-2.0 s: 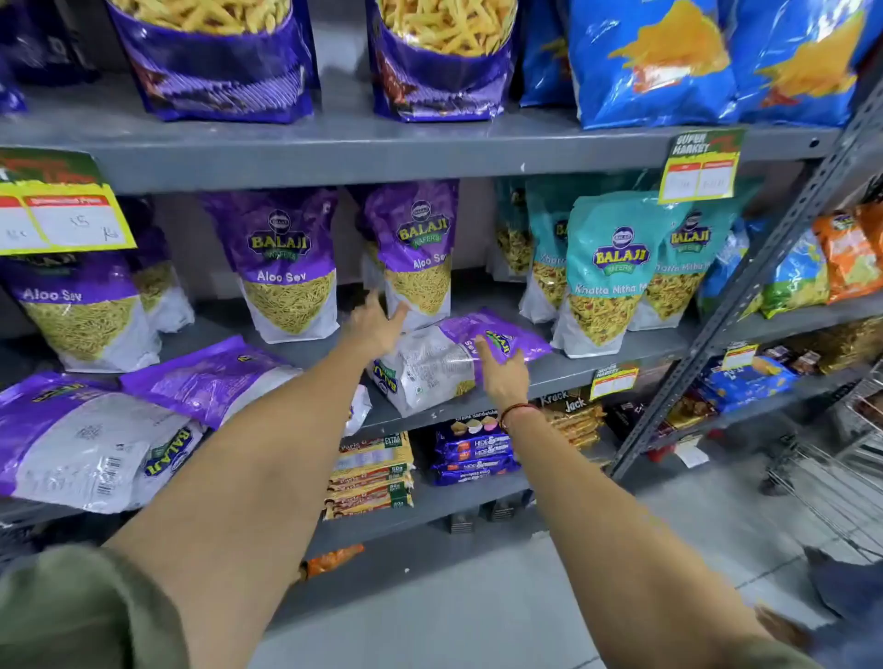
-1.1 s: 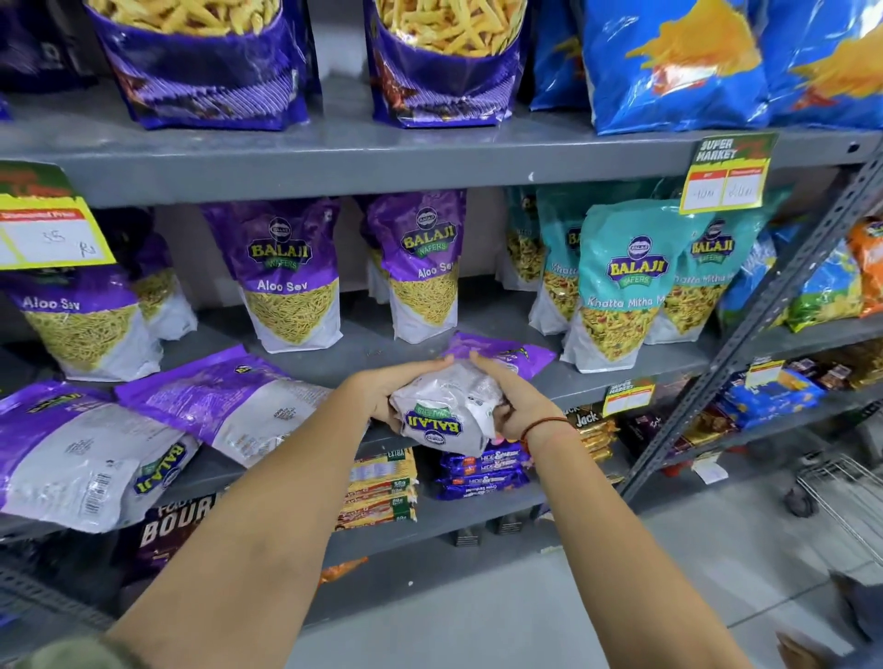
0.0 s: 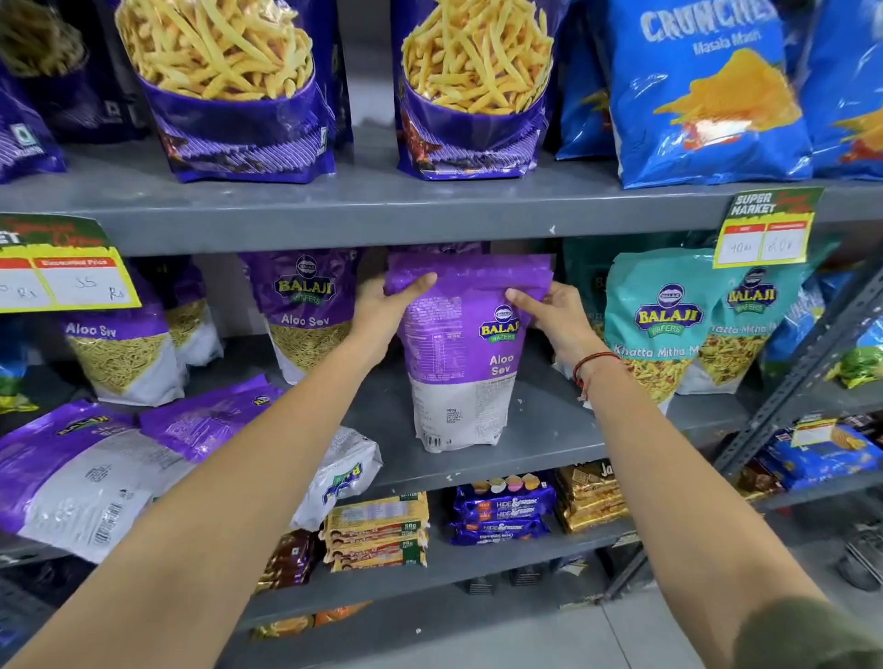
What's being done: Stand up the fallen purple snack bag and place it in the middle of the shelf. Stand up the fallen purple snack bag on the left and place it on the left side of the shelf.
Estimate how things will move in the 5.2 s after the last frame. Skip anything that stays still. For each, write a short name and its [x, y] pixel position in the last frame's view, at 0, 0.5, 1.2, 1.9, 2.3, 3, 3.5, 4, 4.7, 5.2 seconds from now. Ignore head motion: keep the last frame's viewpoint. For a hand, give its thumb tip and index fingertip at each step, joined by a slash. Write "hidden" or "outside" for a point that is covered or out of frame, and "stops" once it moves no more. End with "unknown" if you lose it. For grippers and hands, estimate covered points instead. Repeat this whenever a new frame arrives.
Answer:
purple Balaji Aloo Sev bag: [248, 439] [248, 439] [248, 439] [248, 439] [277, 454] [305, 463] [290, 421] [279, 380] [281, 373] [294, 367]
left hand: [434, 276]/[425, 279] [510, 449]/[468, 413] [443, 405]/[416, 377] [443, 402]/[412, 381] [267, 403]/[199, 409] [303, 468]/[308, 471] [257, 416]/[274, 413] [200, 320]/[206, 316] [317, 471]/[293, 452] [327, 433]/[300, 424]
right hand: [506, 299]/[506, 286] [490, 338]/[504, 360] [475, 397]/[493, 360] [484, 405]/[498, 392] [365, 421]/[381, 451] [337, 405]/[314, 457] [308, 411]/[306, 399] [317, 313]/[318, 305] [317, 372]/[317, 376] [315, 407]/[331, 392]

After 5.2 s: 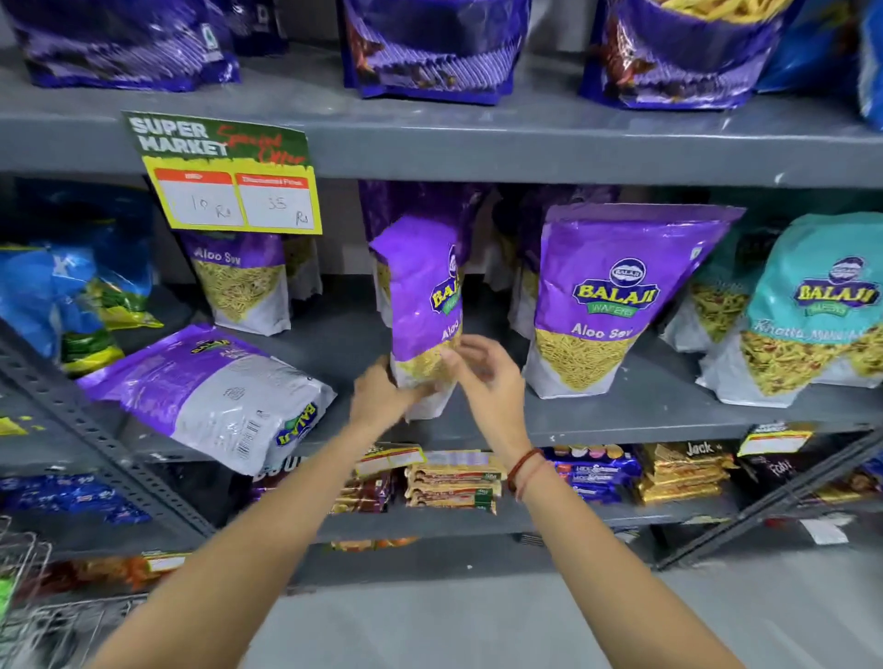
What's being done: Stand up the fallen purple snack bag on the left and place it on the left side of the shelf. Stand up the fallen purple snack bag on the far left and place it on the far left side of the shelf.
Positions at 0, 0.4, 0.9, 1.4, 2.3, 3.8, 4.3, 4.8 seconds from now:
purple Balaji Aloo Sev bag: [424, 312] [431, 293] [428, 297] [437, 297] stops
purple Balaji Aloo Sev bag: [214, 396] [214, 396] [214, 396] [214, 396] [225, 411] [226, 311] [218, 320] [220, 301]
left hand: [443, 381]/[411, 369] [405, 372]/[383, 338] [400, 378]/[379, 343] [295, 336]/[252, 322] [202, 420]/[225, 422] [168, 362]/[138, 358] [274, 400]/[223, 367] [169, 385]/[157, 365]
right hand: [443, 355]/[457, 341] [439, 361]/[460, 326] [439, 363]/[457, 333] [395, 392]/[405, 396] [269, 352]/[269, 404] [254, 338]/[263, 322] [211, 371]/[234, 368] [264, 371]/[300, 320]

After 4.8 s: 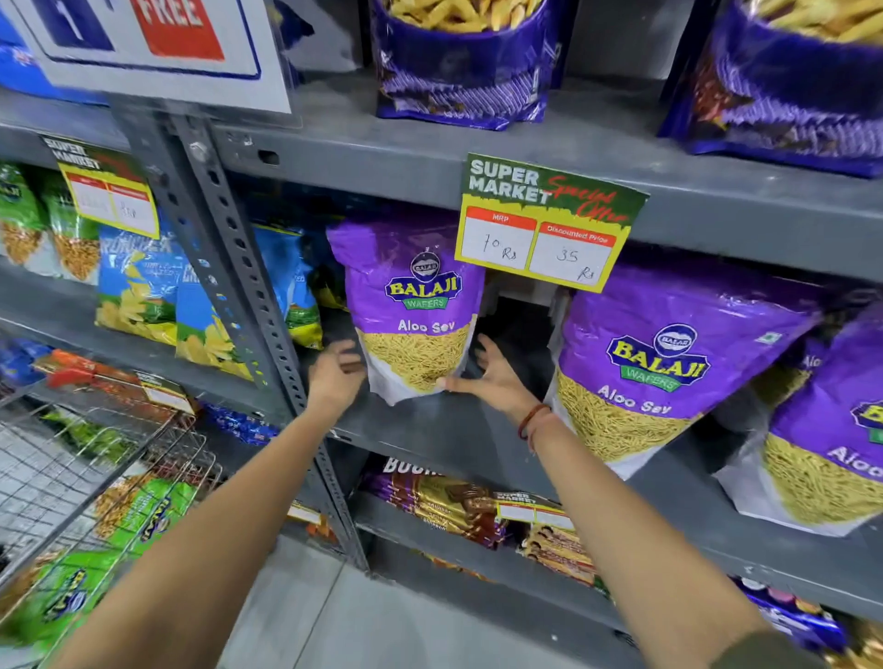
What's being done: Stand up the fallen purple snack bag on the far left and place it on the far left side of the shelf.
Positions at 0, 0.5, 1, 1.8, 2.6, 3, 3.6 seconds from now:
purple Balaji Aloo Sev bag: [662, 366] [662, 366] [662, 366] [662, 366] [662, 366] [634, 367] [615, 362]
purple Balaji Aloo Sev bag: [414, 306] [412, 303] [408, 310] [402, 317] stops
left hand: [357, 372]/[350, 350] [390, 381]/[361, 350] [384, 401]/[373, 379] [322, 261]/[335, 261] [531, 416]/[505, 388] [596, 428]/[570, 378] [745, 511]/[710, 455]
right hand: [441, 386]/[478, 341] [415, 377]/[444, 361] [414, 399]/[438, 405] [464, 309]/[455, 300] [626, 437]/[641, 448] [621, 421]/[658, 398] [866, 486]/outside

